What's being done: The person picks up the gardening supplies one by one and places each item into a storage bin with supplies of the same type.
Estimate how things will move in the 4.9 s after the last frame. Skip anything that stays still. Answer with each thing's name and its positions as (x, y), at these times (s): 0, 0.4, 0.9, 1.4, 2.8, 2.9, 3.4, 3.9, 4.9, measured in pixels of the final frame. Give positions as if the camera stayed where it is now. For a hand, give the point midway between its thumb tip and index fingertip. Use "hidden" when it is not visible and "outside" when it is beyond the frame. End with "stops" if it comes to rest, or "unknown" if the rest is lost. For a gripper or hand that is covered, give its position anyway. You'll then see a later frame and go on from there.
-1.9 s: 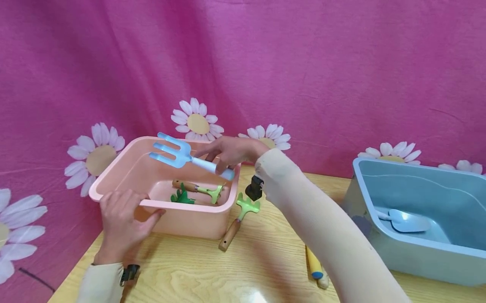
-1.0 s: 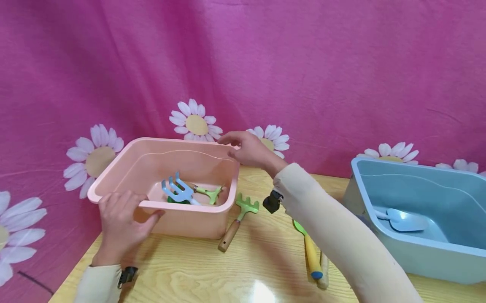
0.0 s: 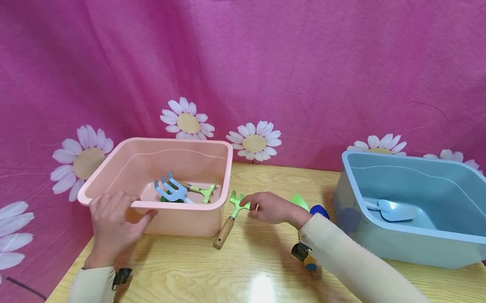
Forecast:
green rake with wooden handle: (232, 218) (232, 218) (232, 218) (232, 218) (238, 217) (240, 217) (246, 218) (248, 217) (253, 217)
right hand: (248, 208) (243, 213) (246, 217) (247, 222) (235, 221) (238, 223) (252, 222) (254, 220) (258, 220)

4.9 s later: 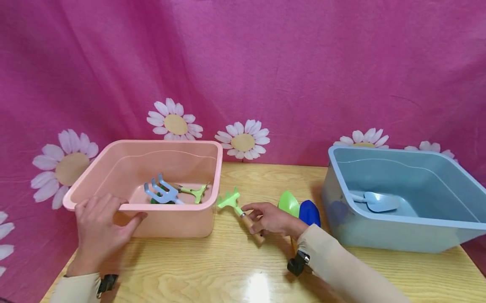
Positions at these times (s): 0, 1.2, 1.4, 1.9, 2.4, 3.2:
green rake with wooden handle: (244, 215) (267, 182) (265, 176) (253, 175) (256, 156) (223, 144)
right hand: (249, 218) (272, 186) (269, 178) (257, 176) (261, 160) (231, 148)

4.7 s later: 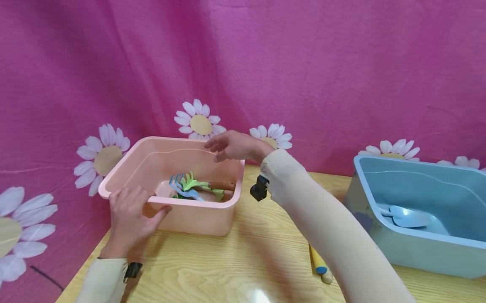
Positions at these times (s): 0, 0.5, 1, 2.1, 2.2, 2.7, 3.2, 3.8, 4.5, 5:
left hand: (169, 199) (169, 199) (170, 200) (170, 200) (171, 199) (224, 196) (265, 206) (295, 210) (298, 206) (305, 200)
right hand: (214, 154) (230, 159) (257, 173) (287, 198) (290, 198) (299, 204) (301, 206) (319, 210) (381, 212) (443, 216)

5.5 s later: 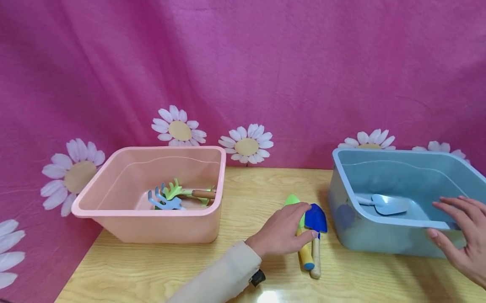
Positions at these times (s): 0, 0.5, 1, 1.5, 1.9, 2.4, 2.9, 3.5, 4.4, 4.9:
green trowel with yellow handle: (300, 231) (300, 231) (299, 230) (299, 230) (290, 229) (290, 224) (285, 205) (304, 173) (328, 159) (348, 150)
left hand: (313, 215) (313, 224) (304, 226) (308, 245) (293, 239) (289, 227) (284, 217) (301, 189) (318, 175) (334, 167)
right hand: (427, 214) (432, 224) stops

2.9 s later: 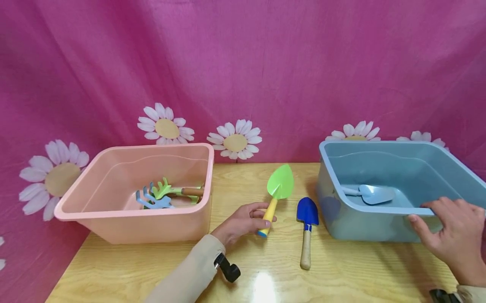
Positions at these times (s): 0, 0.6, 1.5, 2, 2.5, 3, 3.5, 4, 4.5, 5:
green trowel with yellow handle: (275, 199) (292, 168) (314, 152) (333, 143) (360, 141) (384, 149) (371, 200) stops
left hand: (274, 212) (290, 183) (305, 169) (320, 160) (345, 158) (368, 165) (369, 160) (337, 160) (313, 203) (304, 215)

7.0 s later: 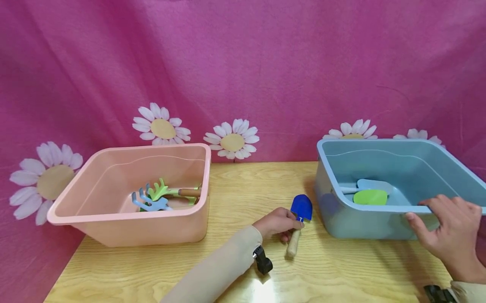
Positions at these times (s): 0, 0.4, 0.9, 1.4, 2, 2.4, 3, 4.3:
dark blue shovel with wooden handle: (298, 225) (297, 225) (297, 223) (291, 215) (290, 196) (300, 178) (318, 153) (381, 152)
left hand: (300, 223) (300, 227) (300, 227) (292, 219) (291, 201) (300, 185) (318, 163) (373, 162)

